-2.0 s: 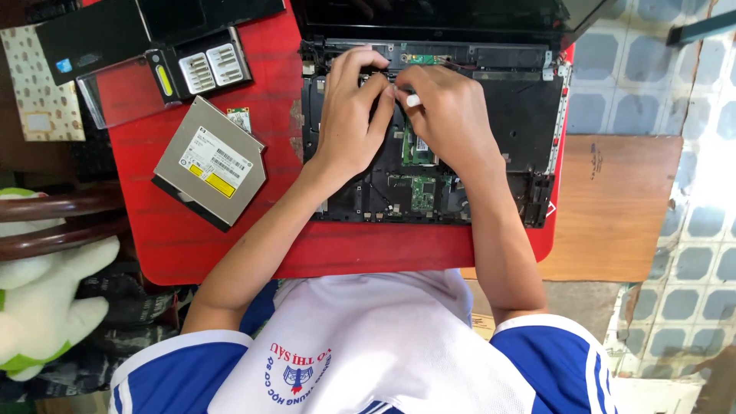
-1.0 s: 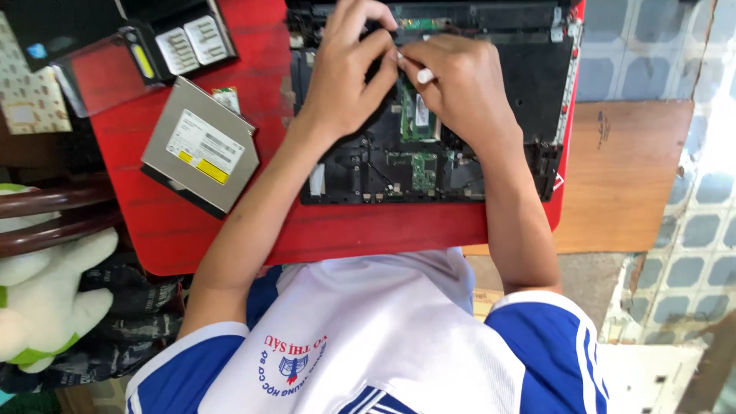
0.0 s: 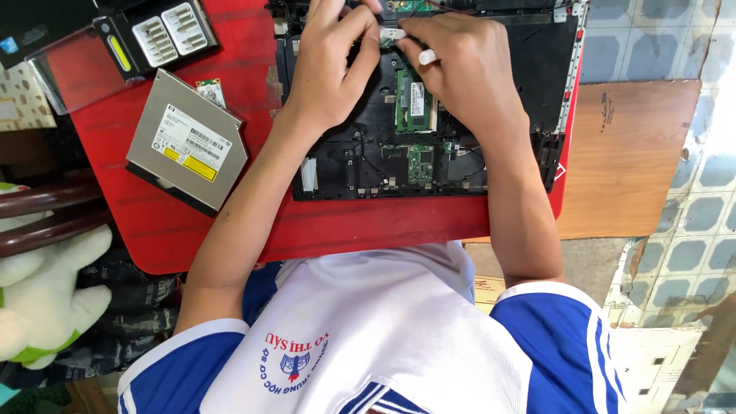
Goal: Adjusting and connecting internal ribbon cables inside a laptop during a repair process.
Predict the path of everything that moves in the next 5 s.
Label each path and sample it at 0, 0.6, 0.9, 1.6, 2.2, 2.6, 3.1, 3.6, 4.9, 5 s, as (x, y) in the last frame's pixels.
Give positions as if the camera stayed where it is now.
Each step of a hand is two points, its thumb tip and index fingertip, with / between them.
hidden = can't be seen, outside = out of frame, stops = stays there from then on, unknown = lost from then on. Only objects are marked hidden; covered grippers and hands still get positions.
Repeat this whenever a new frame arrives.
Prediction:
white precision screwdriver: (427, 58) (424, 60) (424, 51) (426, 57) (427, 57) (428, 54) (429, 55) (435, 52) (455, 28) (456, 26)
white flat ribbon cable: (390, 34) (391, 35) (395, 29) (397, 29) (392, 35) (396, 33) (400, 29) (403, 23) (411, 59) (411, 59)
left hand: (371, 25)/(373, 33) (381, 20)/(377, 36) (382, 20)/(380, 37) (388, 20)/(381, 25) (409, 38)/(403, 17) (405, 31)/(401, 22) (395, 21)/(396, 18) (392, 15)/(397, 13) (402, 32)/(391, 21) (401, 32)/(389, 25)
right hand: (399, 38)/(403, 23) (408, 35)/(406, 41) (391, 38)/(403, 13) (401, 27)/(408, 19) (416, 31)/(405, 32) (406, 32)/(399, 20) (401, 32)/(401, 15) (406, 31)/(406, 13) (423, 11)/(420, 12) (423, 8)/(422, 5)

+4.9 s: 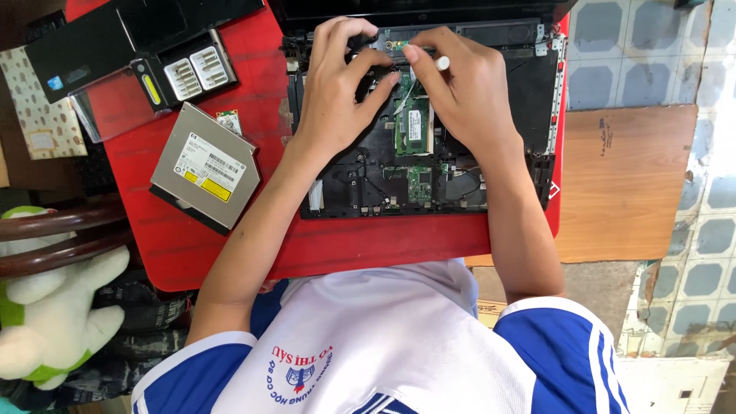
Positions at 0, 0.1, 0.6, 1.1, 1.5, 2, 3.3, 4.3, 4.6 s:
white precision screwdriver: (442, 64) (442, 63) (418, 64) (421, 64) (426, 64) (427, 66) (413, 62) stops
white flat ribbon cable: (405, 92) (405, 92) (383, 69) (384, 61) (387, 59) stops
left hand: (396, 69)/(386, 60) (395, 69)/(385, 64) (398, 69)/(386, 62) (384, 58)/(379, 60) (377, 55)/(377, 59) (369, 48)/(371, 51) stops
right hand: (412, 51)/(411, 52) (412, 49)/(412, 46) (410, 49)/(411, 41) (406, 55)/(407, 45) (404, 57)/(406, 46) (401, 59)/(402, 45) (404, 58)/(395, 35) (404, 60)/(397, 36) (403, 60)/(397, 29)

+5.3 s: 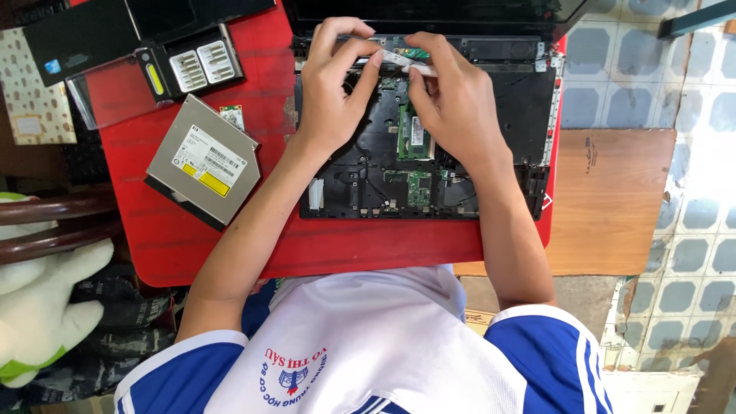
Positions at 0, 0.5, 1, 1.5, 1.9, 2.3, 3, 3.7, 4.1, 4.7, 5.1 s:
right hand: (414, 71)/(409, 44) (417, 68)/(414, 43) (416, 76)/(410, 58) (412, 79)/(407, 63) (404, 70)/(403, 57) (417, 79)/(404, 43) (418, 79)/(404, 49) (414, 74)/(409, 35) (415, 79)/(406, 37) (416, 74)/(409, 40) (418, 80)/(411, 32)

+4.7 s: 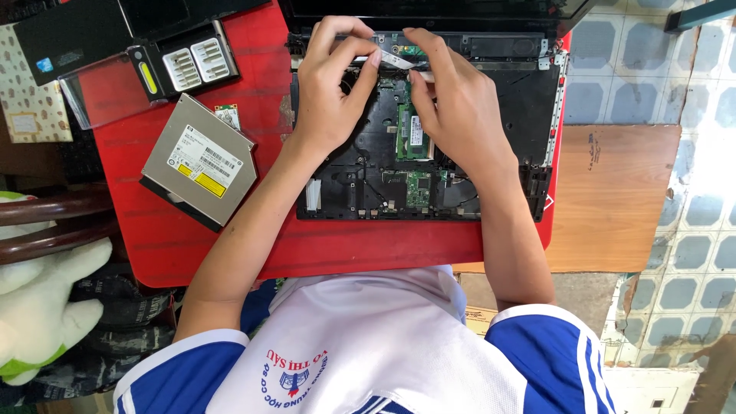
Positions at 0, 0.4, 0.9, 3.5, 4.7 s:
white precision screwdriver: (425, 76) (424, 74) (433, 72) (411, 90) (413, 95)
right hand: (415, 71)/(408, 36) (417, 76)/(410, 27) (420, 65)/(420, 19) (398, 76)/(386, 53) (399, 89)/(391, 52)

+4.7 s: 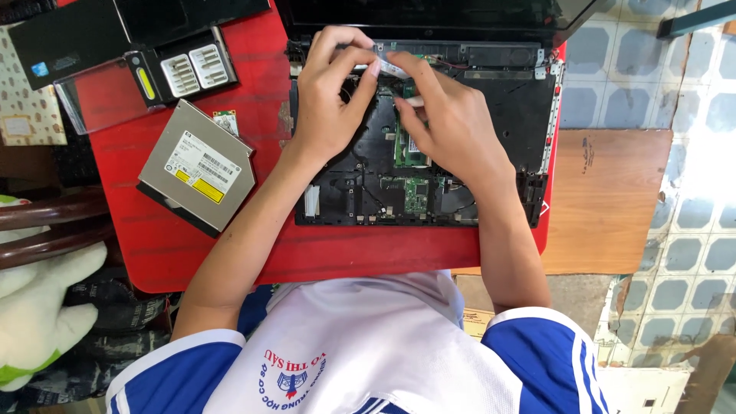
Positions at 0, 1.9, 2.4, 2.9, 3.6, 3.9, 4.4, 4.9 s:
white precision screwdriver: (413, 102) (418, 105) (417, 104) (421, 100) (425, 95) (463, 79) (471, 75) (451, 85)
right hand: (398, 96)/(391, 60) (402, 92)/(392, 71) (395, 88)/(394, 64) (400, 94)/(394, 69) (409, 93)/(403, 59) (437, 67)/(441, 41) (447, 59)/(455, 38) (427, 72)/(434, 53)

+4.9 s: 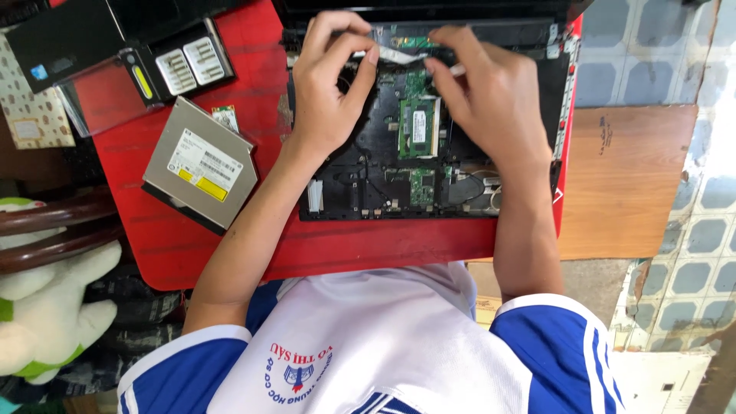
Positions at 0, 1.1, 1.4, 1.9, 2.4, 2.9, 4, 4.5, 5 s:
right hand: (430, 58)/(436, 37) (440, 76)/(432, 27) (442, 82)/(427, 33) (441, 77)/(422, 43) (441, 78)/(427, 44) (437, 66)/(432, 54) (440, 81)/(428, 47) (439, 70)/(433, 49) (438, 66)/(433, 49)

